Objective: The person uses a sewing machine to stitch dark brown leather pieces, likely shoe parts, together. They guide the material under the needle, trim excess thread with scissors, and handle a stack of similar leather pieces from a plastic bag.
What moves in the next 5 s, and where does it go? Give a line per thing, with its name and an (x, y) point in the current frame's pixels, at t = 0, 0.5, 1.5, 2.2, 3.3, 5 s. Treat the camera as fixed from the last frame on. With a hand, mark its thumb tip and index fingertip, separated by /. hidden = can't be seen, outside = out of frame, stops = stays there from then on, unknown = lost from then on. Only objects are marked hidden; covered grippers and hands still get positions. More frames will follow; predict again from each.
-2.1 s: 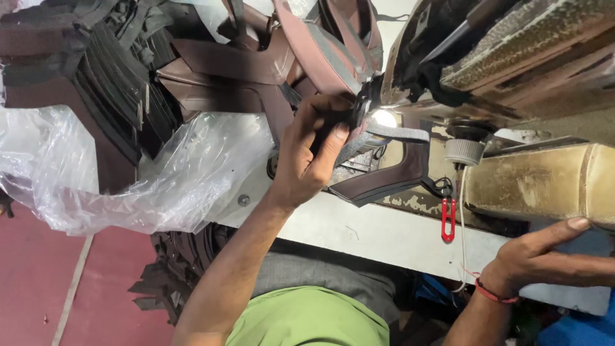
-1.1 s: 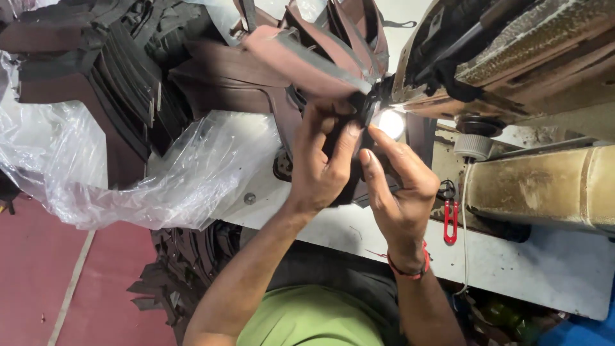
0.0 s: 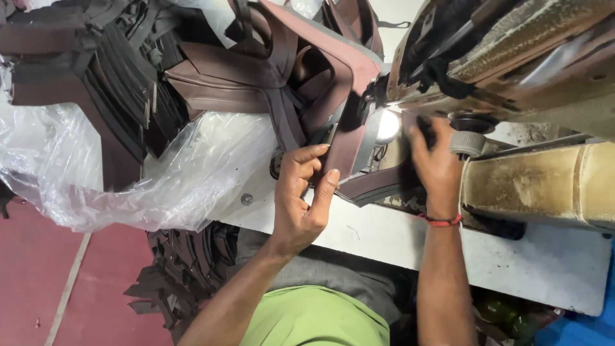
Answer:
brown V-shaped leather piece: (356, 77) (365, 75) (355, 64) (355, 64) hidden hidden
brown V-shaped leather piece: (402, 177) (409, 179) (349, 207) (351, 188) (353, 154) (337, 104)
left hand: (335, 175)/(324, 151) (342, 156)/(333, 133) (344, 152)/(343, 133) (345, 158)/(337, 131) (340, 173)/(340, 146) (344, 129)/(339, 113)
right hand: (419, 127)/(432, 119) (410, 141)/(438, 121) (357, 178)/(364, 153) (364, 148)/(372, 126) (365, 150)/(370, 126) (597, 262)/(595, 260)

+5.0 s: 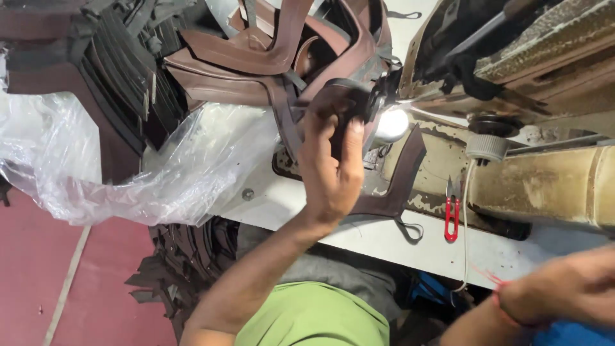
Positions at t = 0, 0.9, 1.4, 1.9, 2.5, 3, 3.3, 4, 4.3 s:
brown V-shaped leather piece: (351, 96) (357, 98) (356, 97) (352, 96) (355, 90) (364, 74) (367, 65) (374, 57) (373, 51)
brown V-shaped leather piece: (394, 197) (394, 197) (394, 197) (394, 197) (394, 197) (394, 197) (394, 197) (377, 200) (379, 196)
left hand: (355, 122)/(350, 105) (357, 128)/(355, 112) (356, 112)/(355, 96) (359, 128)/(352, 107) (342, 177)/(327, 142) (342, 172)/(332, 145) (341, 154)/(333, 132) (352, 121)/(346, 101) (358, 191)/(353, 182)

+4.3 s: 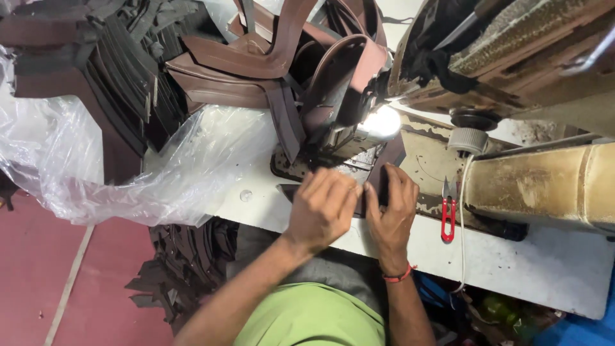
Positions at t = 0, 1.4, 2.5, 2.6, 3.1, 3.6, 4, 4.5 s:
brown V-shaped leather piece: (373, 192) (340, 184) (341, 160) (345, 156) (343, 130) (343, 107) (340, 95) (326, 85)
left hand: (353, 188)/(348, 179) (346, 146)/(344, 113) (330, 191)/(332, 159) (331, 186)/(334, 155) (334, 160)/(335, 129) (339, 134)/(341, 107) (341, 117)/(341, 91) (349, 119)/(338, 102)
right hand: (369, 186)/(387, 165) (361, 151)/(373, 129) (355, 142)/(363, 120) (358, 143)/(365, 121) (352, 158)/(363, 125) (350, 161)/(352, 143) (358, 144)/(357, 129) (544, 208)/(545, 207)

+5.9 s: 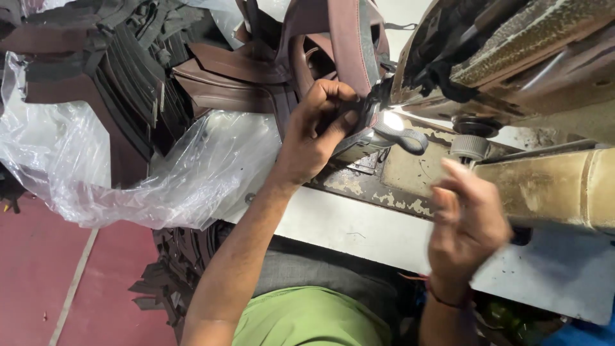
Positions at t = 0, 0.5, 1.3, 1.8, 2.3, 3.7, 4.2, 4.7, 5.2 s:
brown V-shaped leather piece: (357, 96) (347, 96) (360, 78) (370, 67) (366, 67) (396, 63) stops
loose pile of brown leather pieces: (261, 71) (261, 71) (261, 71) (261, 71) (261, 71) outside hidden hidden hidden
stack of dark leather pieces: (104, 69) (104, 69) (104, 69) (104, 69) (104, 69) (104, 69) (104, 69) (106, 79) (31, 94)
left hand: (353, 117)/(350, 102) (350, 124)/(343, 106) (341, 169)/(329, 144) (342, 149)/(334, 134) (350, 124)/(343, 111) (380, 46)/(379, 28) (117, 103)/(98, 101) (139, 96)/(109, 111) (68, 122)/(61, 129)
right hand: (453, 186)/(459, 169) (363, 145)/(370, 124) (361, 145)/(370, 123) (363, 146)/(370, 124) (352, 190)/(359, 166) (331, 221)/(332, 202) (335, 222)/(336, 204) (339, 221)/(339, 204) (343, 222)/(343, 205)

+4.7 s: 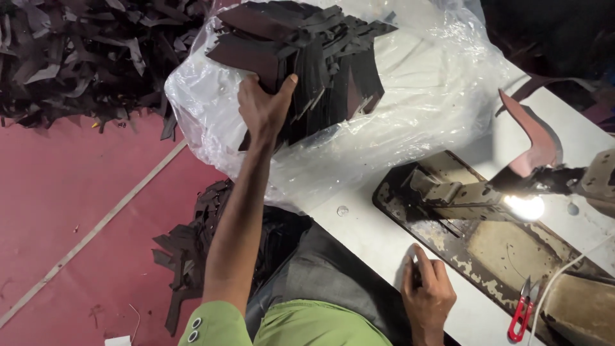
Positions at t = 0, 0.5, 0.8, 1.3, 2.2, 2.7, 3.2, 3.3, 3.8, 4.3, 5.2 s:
stack of dark leather pieces: (283, 58) (242, 49) (277, 49) (284, 43) (275, 50) (297, 56) (292, 52) (289, 51) (264, 54) (285, 73) (285, 75)
left hand: (292, 80)/(261, 81) (243, 79)/(231, 81) (307, 63)/(272, 60) (331, 55)/(253, 28) (292, 84)/(264, 62) (339, 85)/(297, 72) (329, 81)/(299, 68) (324, 79)/(301, 64) (274, 90)/(253, 69) (301, 117)/(282, 87) (299, 111)/(274, 75)

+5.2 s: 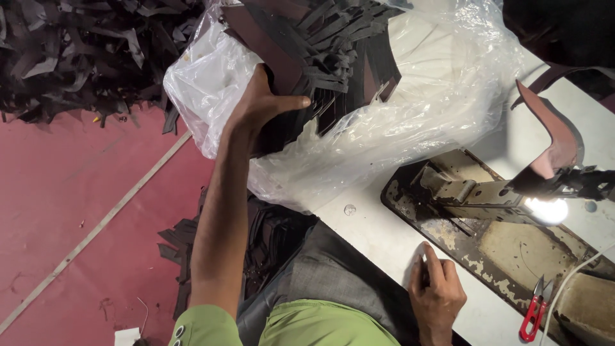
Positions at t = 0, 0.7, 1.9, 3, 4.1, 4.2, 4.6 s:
stack of dark leather pieces: (293, 67) (282, 65) (518, 276) (525, 278) stops
stack of dark leather pieces: (368, 65) (368, 65) (368, 65) (341, 51) (355, 50) (356, 53) (345, 50)
left hand: (307, 105)/(280, 67) (278, 92)/(269, 56) (502, 310)/(513, 259) (340, 64)/(296, 49) (339, 95)/(348, 83) (331, 93)/(344, 76) (337, 69)/(356, 62)
right hand: (419, 261)/(428, 244) (420, 260)/(428, 243) (579, 280)/(563, 271) (402, 140)/(417, 112) (350, 72)/(383, 53) (343, 84)/(382, 53) (328, 106)/(386, 47)

